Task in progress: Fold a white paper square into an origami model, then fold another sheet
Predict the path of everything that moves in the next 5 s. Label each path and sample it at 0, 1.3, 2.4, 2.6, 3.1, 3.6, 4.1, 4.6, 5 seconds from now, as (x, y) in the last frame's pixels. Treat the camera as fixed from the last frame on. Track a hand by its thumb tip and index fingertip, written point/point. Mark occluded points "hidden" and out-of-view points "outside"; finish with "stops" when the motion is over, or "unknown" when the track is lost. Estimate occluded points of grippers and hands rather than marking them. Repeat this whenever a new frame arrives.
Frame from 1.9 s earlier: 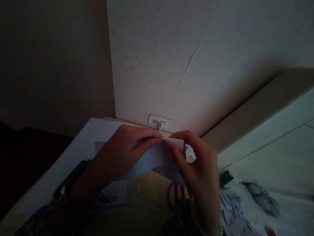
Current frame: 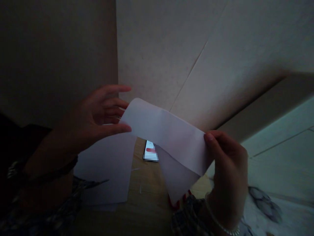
folded white paper sheet: (169, 141) (149, 143) (163, 170) (165, 165) (153, 181) (162, 169) (159, 169) (165, 175) (165, 175)
left hand: (135, 125)/(130, 93) (151, 122)/(150, 125) (171, 144)/(170, 154) (172, 148)/(169, 153) (180, 149)/(173, 162) (165, 165)/(169, 131) (160, 144)/(157, 151) (153, 160)/(170, 166) (158, 159)/(163, 166)
right hand: (203, 135)/(201, 141) (169, 140)/(159, 127) (170, 150)/(168, 150) (172, 154)/(170, 153) (170, 156)/(176, 164) (172, 149)/(176, 156) (171, 154)/(174, 164) (168, 158)/(166, 169) (170, 160)/(167, 169)

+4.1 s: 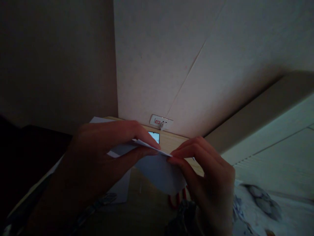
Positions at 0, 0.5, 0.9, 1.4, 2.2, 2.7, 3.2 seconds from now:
folded white paper sheet: (157, 169) (163, 175) (163, 175) (162, 177) (167, 163) (167, 146) (165, 148)
left hand: (158, 144)/(155, 151) (151, 161)/(168, 166) (156, 159)/(161, 166) (161, 153)/(158, 164) (162, 153)/(160, 167) (154, 137)/(155, 142) (158, 139)/(155, 143)
right hand: (170, 154)/(173, 164) (167, 158)/(165, 169) (169, 160)/(165, 169) (169, 159)/(167, 168) (173, 156)/(172, 162) (177, 146)/(173, 150) (171, 142)/(168, 147)

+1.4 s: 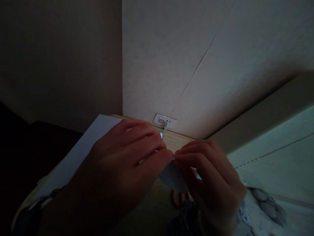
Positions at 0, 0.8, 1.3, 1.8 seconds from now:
folded white paper sheet: (172, 176) (176, 162) (174, 145) (172, 146)
left hand: (173, 152)/(167, 162) (174, 151)/(170, 166) (163, 136)/(162, 141) (165, 138)/(162, 142)
right hand: (177, 158)/(175, 167) (181, 156)/(180, 161) (184, 145)/(180, 149) (179, 141)/(175, 146)

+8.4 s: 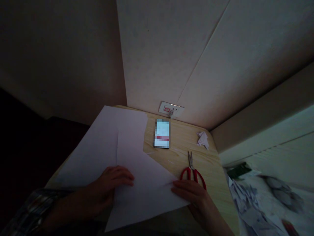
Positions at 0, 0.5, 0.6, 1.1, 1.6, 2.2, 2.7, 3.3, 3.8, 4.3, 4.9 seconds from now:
folded white paper sheet: (140, 184) (142, 176) (142, 180) (141, 181) (139, 166) (140, 166) (141, 163) (141, 162) (141, 162) (142, 163) (144, 163)
left hand: (108, 192)/(133, 186) (122, 198)/(138, 189) (122, 205)/(138, 191) (128, 207)/(138, 196) (118, 200)/(128, 184) (118, 199)/(128, 185) (124, 186)/(128, 185) (124, 186)/(128, 186) (123, 180)/(127, 184) (126, 175)/(126, 170) (125, 174)/(122, 162)
right hand: (185, 196)/(172, 189) (191, 197)/(178, 182) (189, 198)/(178, 183) (190, 198)/(183, 182) (178, 202)/(169, 192) (170, 197)/(164, 195) (166, 190)/(167, 194) (168, 189)/(167, 195) (168, 189)/(168, 195) (169, 184)/(169, 190) (169, 184)/(175, 177)

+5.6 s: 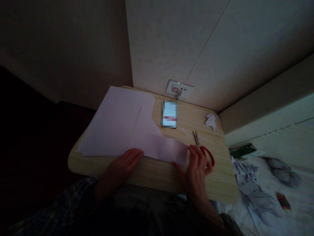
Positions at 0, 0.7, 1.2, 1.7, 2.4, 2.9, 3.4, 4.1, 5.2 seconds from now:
left hand: (131, 160)/(143, 155) (132, 165)/(146, 155) (130, 167)/(144, 158) (130, 166)/(143, 157) (132, 167)/(144, 157) (128, 166)/(142, 157) (131, 166)/(146, 157) (116, 166)/(130, 157) (137, 168)/(148, 159)
right hand: (179, 159)/(187, 148) (157, 174)/(148, 163) (157, 175)/(148, 163) (156, 175)/(148, 163) (155, 174)/(144, 157) (181, 177)/(171, 160) (159, 175)/(149, 156) (181, 179)/(168, 165) (183, 182)/(170, 165)

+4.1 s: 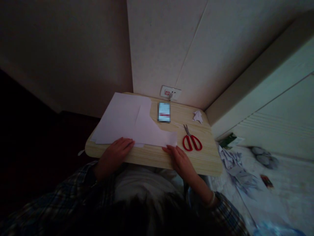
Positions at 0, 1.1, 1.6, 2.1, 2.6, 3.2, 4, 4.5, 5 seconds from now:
folded white paper sheet: (148, 130) (148, 131) (148, 131) (147, 130) (148, 130) (149, 133) (150, 140) (150, 135) (150, 133)
left hand: (124, 149)/(134, 143) (140, 151)/(148, 145) (140, 150)/(148, 145) (128, 151)/(139, 144) (137, 145)/(140, 129) (137, 138)/(131, 117) (134, 148)/(141, 147) (136, 146)/(143, 145) (141, 143)/(141, 144)
right hand: (175, 158)/(165, 148) (178, 160)/(166, 148) (185, 159)/(174, 146) (172, 157)/(160, 147) (167, 145)/(166, 127) (171, 145)/(167, 141) (179, 160)/(174, 150) (177, 151)/(171, 147) (172, 145)/(172, 146)

